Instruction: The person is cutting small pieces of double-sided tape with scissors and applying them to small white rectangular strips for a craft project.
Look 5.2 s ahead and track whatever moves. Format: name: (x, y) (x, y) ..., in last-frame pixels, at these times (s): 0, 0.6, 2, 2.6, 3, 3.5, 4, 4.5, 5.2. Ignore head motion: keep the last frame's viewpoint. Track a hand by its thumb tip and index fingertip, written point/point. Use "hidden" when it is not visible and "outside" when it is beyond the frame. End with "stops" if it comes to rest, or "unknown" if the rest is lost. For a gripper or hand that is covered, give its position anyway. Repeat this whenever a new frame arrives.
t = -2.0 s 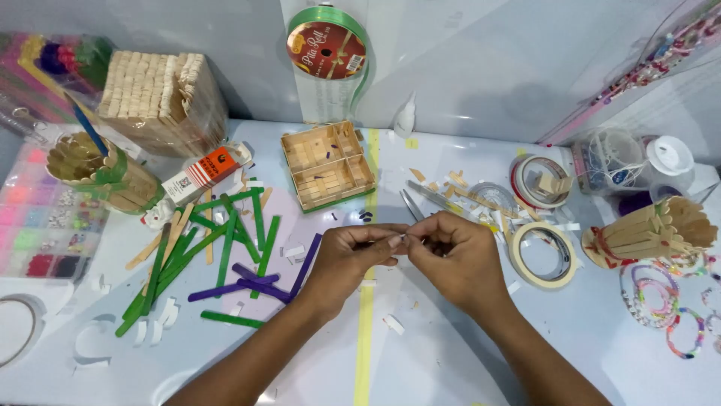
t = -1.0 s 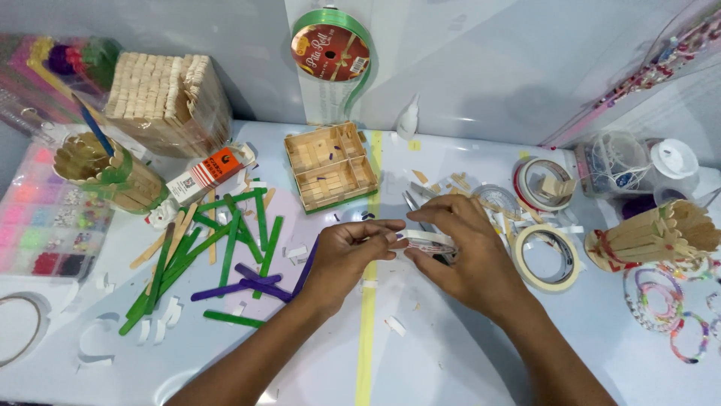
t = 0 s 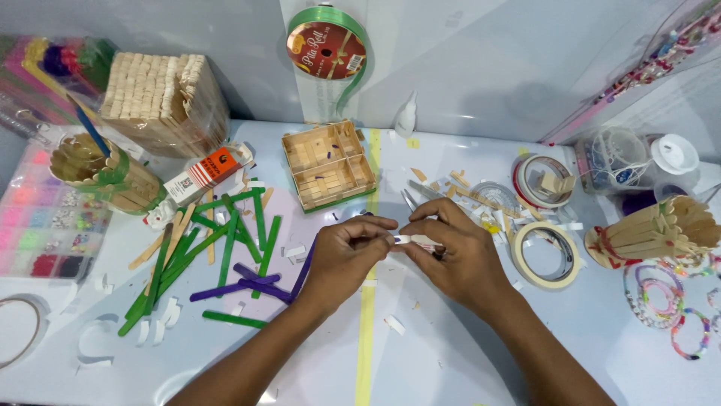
black-handled scissors: (411, 202) (411, 202) (445, 237) (474, 291) (420, 323) (400, 279) (397, 276) (396, 275) (402, 277)
right hand: (405, 243)/(403, 235) (405, 243)/(400, 236) (450, 259)/(460, 245) (477, 327)/(460, 292) (414, 337)/(406, 329) (393, 301)/(389, 284) (391, 297)/(389, 280) (392, 299)/(390, 280) (401, 297)/(393, 281)

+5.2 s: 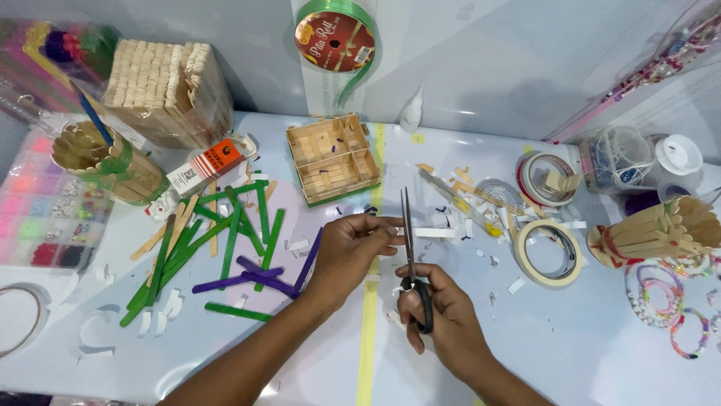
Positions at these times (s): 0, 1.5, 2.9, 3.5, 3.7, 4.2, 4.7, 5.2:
black-handled scissors: (411, 271) (446, 224) (464, 219) (451, 225) (430, 243) (424, 243) stops
tiny purple craft piece with white tape: (399, 231) (401, 239) (423, 257) (419, 255) (410, 251) (410, 253) (418, 261) (408, 238)
left hand: (390, 230)/(401, 230) (400, 241)/(401, 242) (417, 267)/(420, 260) (413, 256)/(416, 249) (408, 251)/(410, 248) (403, 253)/(407, 254) (413, 265)/(413, 260) (402, 238)/(405, 237)
right hand: (408, 291)/(398, 276) (419, 254)/(435, 224) (429, 257)/(441, 216) (425, 263)/(431, 220) (441, 272)/(442, 239) (441, 251)/(438, 233) (426, 263)/(426, 252) (478, 220)/(478, 216)

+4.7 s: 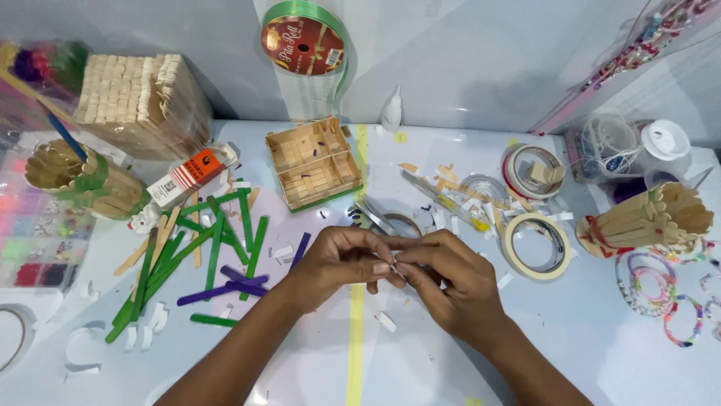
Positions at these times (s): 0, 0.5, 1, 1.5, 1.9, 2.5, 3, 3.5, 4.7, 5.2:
black-handled scissors: (383, 223) (383, 223) (383, 223) (383, 223) (383, 223) (383, 223) (400, 244) (400, 242) (378, 253) (378, 252)
tiny purple craft piece with white tape: (393, 265) (383, 242) (382, 242) (382, 235) (391, 247) (393, 242) (374, 230) (370, 226) stops
left hand: (388, 270)/(389, 265) (377, 243)/(381, 241) (376, 244)/(382, 240) (374, 239)/(379, 231) (387, 252)/(388, 226) (388, 249)/(387, 220) (369, 231)/(365, 204) (363, 228)/(359, 198) (364, 222)/(351, 188) (361, 221)/(349, 186)
right hand: (401, 267)/(399, 256) (459, 219)/(459, 215) (445, 231)/(442, 231) (452, 214)/(451, 208) (396, 252)/(391, 243) (402, 250)/(397, 248) (414, 261)/(413, 239) (416, 271)/(410, 240) (380, 281)/(370, 253) (381, 282)/(372, 254)

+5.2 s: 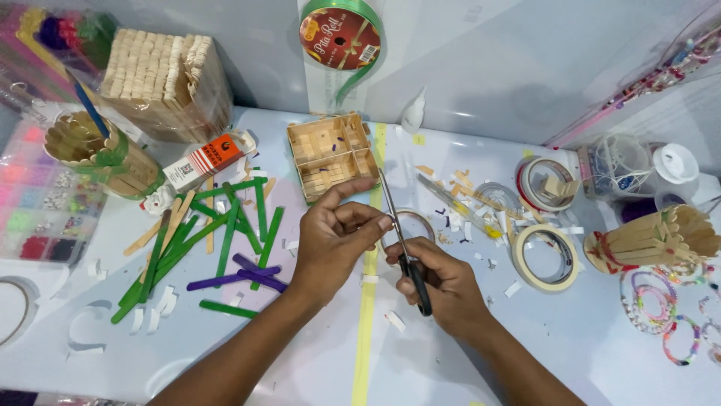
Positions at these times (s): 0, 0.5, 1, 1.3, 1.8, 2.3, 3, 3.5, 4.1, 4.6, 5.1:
black-handled scissors: (404, 250) (407, 254) (406, 258) (407, 254) (409, 253) (408, 260) (412, 249) (409, 252) (412, 260) (416, 260) (416, 250)
left hand: (388, 219)/(375, 183) (389, 226)/(375, 184) (384, 230)/(380, 181) (386, 225)/(382, 182) (388, 225)/(373, 176) (386, 230)/(377, 182) (392, 223)/(375, 177) (390, 227)/(374, 174) (384, 239)/(375, 176) (384, 233)/(377, 174) (389, 224)/(374, 181)
right hand: (399, 281)/(391, 253) (405, 290)/(392, 258) (404, 292)/(390, 256) (401, 287)/(388, 256) (400, 288)/(391, 249) (403, 294)/(392, 252) (397, 284)/(396, 238) (404, 287)/(395, 245) (408, 294)/(394, 249) (413, 293)/(398, 248) (406, 289)/(401, 241)

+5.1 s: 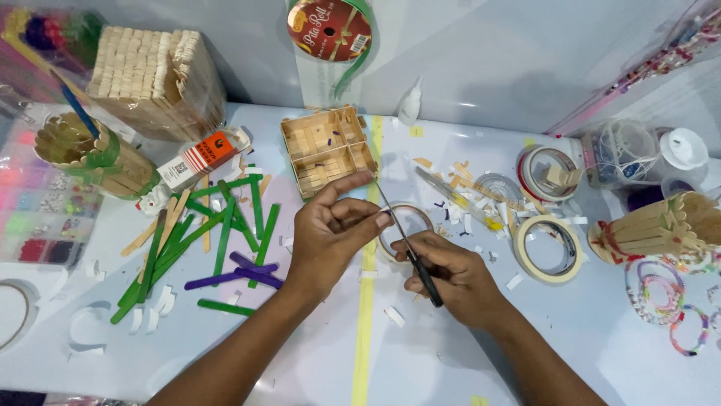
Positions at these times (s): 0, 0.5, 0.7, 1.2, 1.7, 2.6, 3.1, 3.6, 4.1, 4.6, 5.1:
black-handled scissors: (409, 247) (410, 250) (411, 250) (411, 252) (412, 256) (412, 263) (414, 254) (411, 262) (409, 265) (409, 252) (407, 258)
tiny purple craft piece with white tape: (388, 212) (384, 212) (383, 213) (382, 215) (385, 223) (383, 232) (389, 223) (382, 231) (378, 236) (386, 224) (379, 227)
left hand: (383, 220)/(368, 175) (384, 220)/(365, 174) (383, 221)/(366, 174) (382, 223)/(365, 173) (386, 232)/(373, 173) (377, 240)/(375, 181) (385, 229)/(373, 174) (377, 240)/(373, 179) (371, 242)/(372, 184) (386, 227)/(370, 174) (379, 233)/(369, 172)
right hand: (402, 285)/(396, 236) (402, 287)/(396, 238) (405, 286)/(396, 239) (407, 287)/(394, 242) (409, 288)/(394, 244) (409, 298)/(392, 255) (408, 289)/(396, 242) (409, 296)/(393, 253) (407, 300)/(391, 259) (401, 290)/(395, 242) (401, 292)/(390, 250)

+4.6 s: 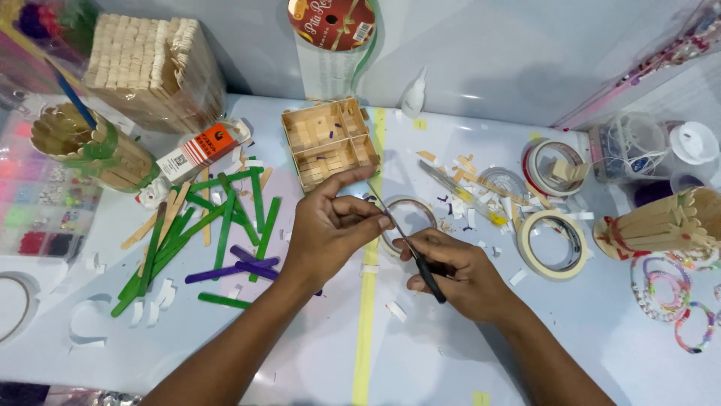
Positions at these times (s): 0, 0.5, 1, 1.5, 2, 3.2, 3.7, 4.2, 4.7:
black-handled scissors: (411, 248) (410, 254) (441, 226) (430, 222) (435, 218) (479, 204) (519, 186) (527, 183) (519, 196)
tiny purple craft piece with white tape: (389, 219) (382, 222) (365, 197) hidden hidden hidden hidden hidden hidden
left hand: (388, 222)/(372, 168) (381, 228)/(371, 166) (360, 204)/(364, 186) (312, 128)/(322, 130) (369, 138)/(367, 157) (365, 174)/(362, 177) (458, 220)/(474, 228) (483, 251)/(485, 243) (473, 249)/(480, 256)
right hand: (403, 286)/(398, 238) (403, 288)/(392, 245) (430, 255)/(433, 210) (425, 257)/(420, 218) (445, 244)/(446, 209) (476, 238)/(490, 179) (499, 214)/(537, 166) (499, 211)/(543, 169) (499, 217)/(519, 187)

